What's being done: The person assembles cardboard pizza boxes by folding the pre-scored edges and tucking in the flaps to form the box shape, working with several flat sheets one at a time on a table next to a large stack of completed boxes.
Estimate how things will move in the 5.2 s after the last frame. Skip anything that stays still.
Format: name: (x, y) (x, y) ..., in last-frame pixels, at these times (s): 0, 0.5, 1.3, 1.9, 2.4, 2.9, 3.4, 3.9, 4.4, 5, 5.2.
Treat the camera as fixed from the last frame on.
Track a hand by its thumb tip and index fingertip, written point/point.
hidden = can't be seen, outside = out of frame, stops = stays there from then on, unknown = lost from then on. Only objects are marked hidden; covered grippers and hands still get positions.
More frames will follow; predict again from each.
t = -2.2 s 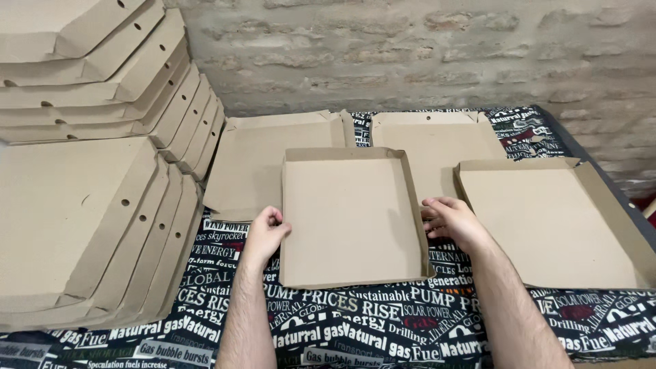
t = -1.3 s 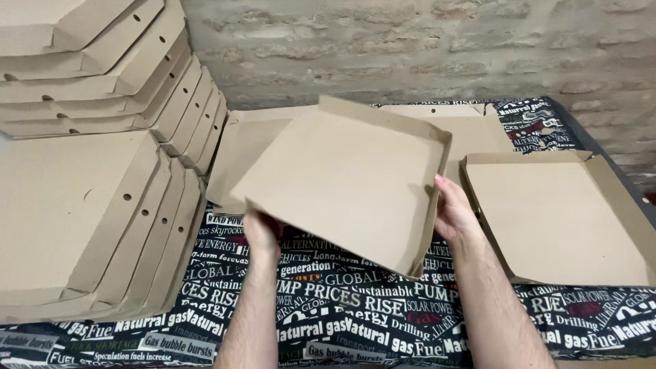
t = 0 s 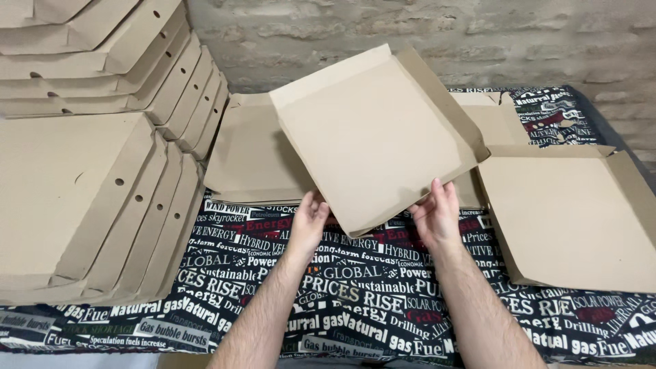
cardboard pizza box base: (377, 141) (365, 154) (412, 125) (407, 133) (360, 140) (364, 155) (348, 167) (300, 127) (272, 145) (270, 148) (276, 149)
left hand: (323, 202)/(311, 188) (295, 195)/(297, 184) (357, 229)/(341, 219) (362, 230)/(355, 221) (310, 195)/(305, 183) (281, 189)/(294, 181) (249, 187)/(267, 177) (327, 206)/(330, 207) (339, 214)/(332, 224) (336, 212)/(330, 219) (329, 205)/(324, 190)
right hand: (439, 182)/(437, 176) (501, 172)/(449, 165) (424, 187)/(434, 178) (416, 187)/(427, 181) (382, 209)/(390, 191) (486, 171)/(449, 163) (431, 186)/(432, 178) (374, 149)/(381, 143) (341, 168)/(351, 154) (363, 170)/(372, 161) (367, 186)/(369, 176)

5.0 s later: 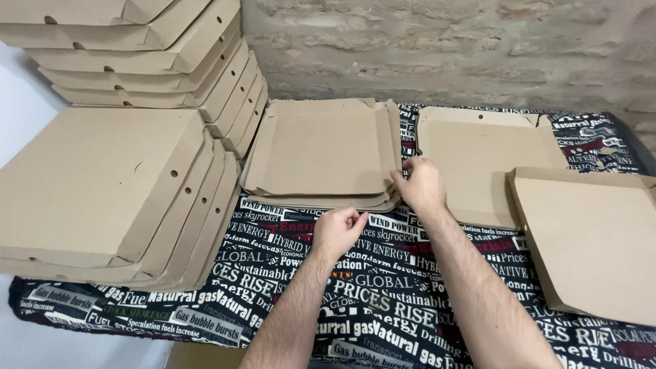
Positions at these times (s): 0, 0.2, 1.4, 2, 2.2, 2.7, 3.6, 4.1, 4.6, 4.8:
cardboard pizza box lid with holes: (594, 244) (594, 244) (594, 244) (594, 244) (645, 258) (487, 199) (461, 168) (492, 160) (481, 153) (477, 154)
left hand: (366, 218)/(359, 224) (358, 211)/(355, 196) (333, 237)/(328, 217) (247, 251)/(246, 242) (314, 246)/(316, 239) (413, 222)/(405, 197) (366, 200)/(340, 183) (404, 236)/(398, 234) (375, 205)/(363, 193) (381, 209)/(365, 194)
right hand: (394, 179)/(404, 171) (397, 195)/(400, 185) (397, 216)/(398, 212) (508, 229)/(536, 214) (530, 261)/(540, 267) (424, 249)/(427, 242) (462, 203)/(465, 207) (464, 202)/(467, 197) (471, 203)/(474, 197) (460, 205)/(464, 200)

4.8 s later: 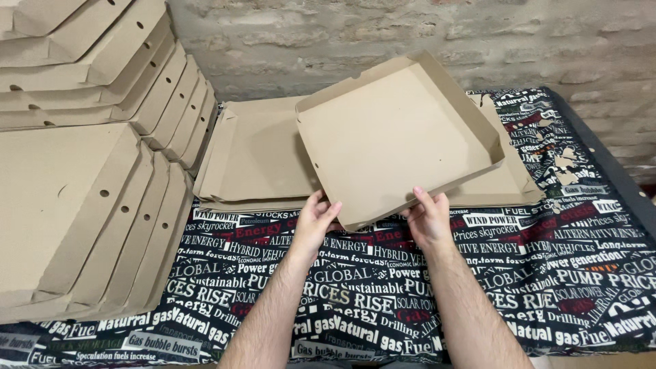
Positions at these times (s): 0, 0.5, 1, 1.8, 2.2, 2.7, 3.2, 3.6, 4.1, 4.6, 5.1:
cardboard pizza box lid with holes: (398, 141) (393, 142) (390, 191) (387, 145) (388, 151) (390, 148) (396, 160) (381, 192) (363, 152) (377, 159) (383, 180)
left hand: (339, 203)/(324, 189) (328, 200)/(326, 187) (290, 188)/(296, 191) (324, 199)/(308, 186) (359, 227)/(349, 226) (360, 230)/(359, 225) (287, 191)/(296, 194) (298, 189)/(295, 192) (305, 198)/(302, 187) (326, 204)/(328, 192) (253, 183)/(290, 184)
right hand: (416, 190)/(420, 183) (419, 186)/(423, 181) (484, 180)/(456, 179) (417, 190)/(419, 182) (421, 185)/(421, 179) (418, 185)/(420, 180) (465, 172)/(452, 172) (480, 174)/(445, 171) (422, 194)/(414, 179) (409, 191)/(419, 181) (465, 177)/(450, 182)

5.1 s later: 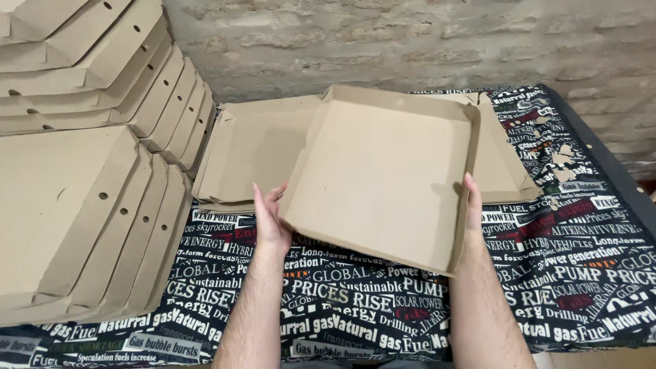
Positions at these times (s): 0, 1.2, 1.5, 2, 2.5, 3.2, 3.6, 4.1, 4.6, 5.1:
cardboard pizza box lid with holes: (382, 178) (381, 147) (385, 144) (453, 122) (453, 147) (424, 148) stops
cardboard pizza box lid with holes: (43, 213) (43, 213) (43, 213) (43, 213) (43, 213) (43, 213) (43, 213) (47, 202) (42, 212) (293, 217)
left hand: (253, 183)/(290, 184) (352, 222)/(338, 215) (359, 230)/(355, 228) (346, 217)/(343, 212) (348, 222)/(345, 219) (351, 225)/(349, 224) (244, 245)/(236, 235) (75, 282)/(30, 289) (51, 273)/(48, 260) (366, 295)/(367, 286)
right hand: (463, 174)/(449, 180) (422, 184)/(424, 179) (427, 183)/(430, 179) (477, 185)/(484, 181) (464, 190)/(465, 194) (445, 194)/(452, 206) (436, 183)/(448, 200) (434, 183)/(443, 192) (429, 184)/(435, 192) (387, 214)/(380, 208)

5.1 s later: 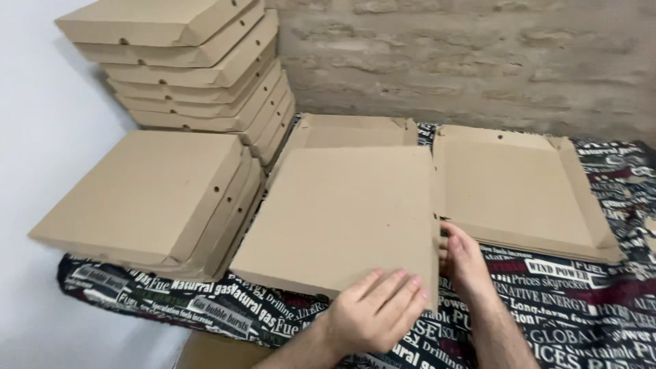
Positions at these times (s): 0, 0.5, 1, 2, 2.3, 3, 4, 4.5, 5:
cardboard pizza box lid with holes: (343, 220) (379, 243) (372, 224) (545, 209) (652, 200) outside (607, 247) stops
cardboard pizza box base: hidden hidden hidden (390, 240) (387, 244) (386, 245) (375, 242) (413, 223) (424, 166)
left hand: (417, 300)/(419, 291) (320, 243)/(300, 229) (300, 238)/(280, 217) (355, 277)/(351, 242) (400, 336)/(405, 311) (382, 319)/(400, 319) (373, 310)/(376, 306) (317, 238)/(315, 222) (361, 203)/(349, 193)
right hand: (439, 233)/(431, 227) (445, 250)/(455, 246) (445, 236)/(455, 227) unknown

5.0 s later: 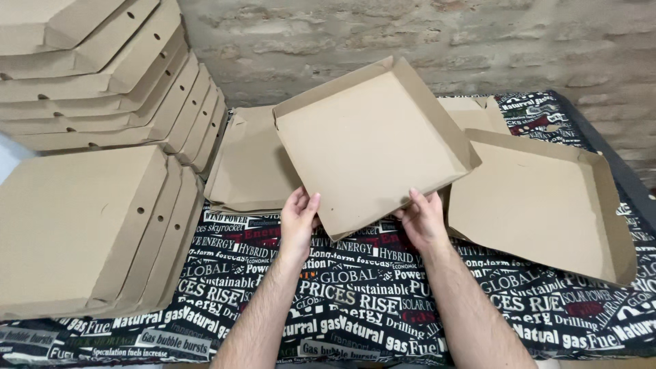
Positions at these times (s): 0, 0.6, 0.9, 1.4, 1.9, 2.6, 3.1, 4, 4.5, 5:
cardboard pizza box base: (373, 148) (394, 150) (397, 152) (370, 184) (389, 158) (391, 136) (410, 139) (386, 151) (302, 136) (284, 155)
left hand: (316, 195)/(304, 186) (354, 235)/(350, 232) (353, 237)/(348, 234) (258, 191)/(282, 187) (295, 205)/(296, 192) (311, 210)/(311, 196) (353, 230)/(349, 225) (317, 209)/(301, 196) (273, 194)/(272, 192) (266, 196)/(264, 196)
right hand: (420, 189)/(417, 178) (419, 188)/(426, 183) (427, 186)/(434, 182) (452, 171)/(442, 178) (459, 175)/(435, 166) (472, 194)/(442, 161) (435, 186)/(438, 183) (451, 185)/(449, 176) (434, 181)/(423, 174) (427, 187)/(417, 184)

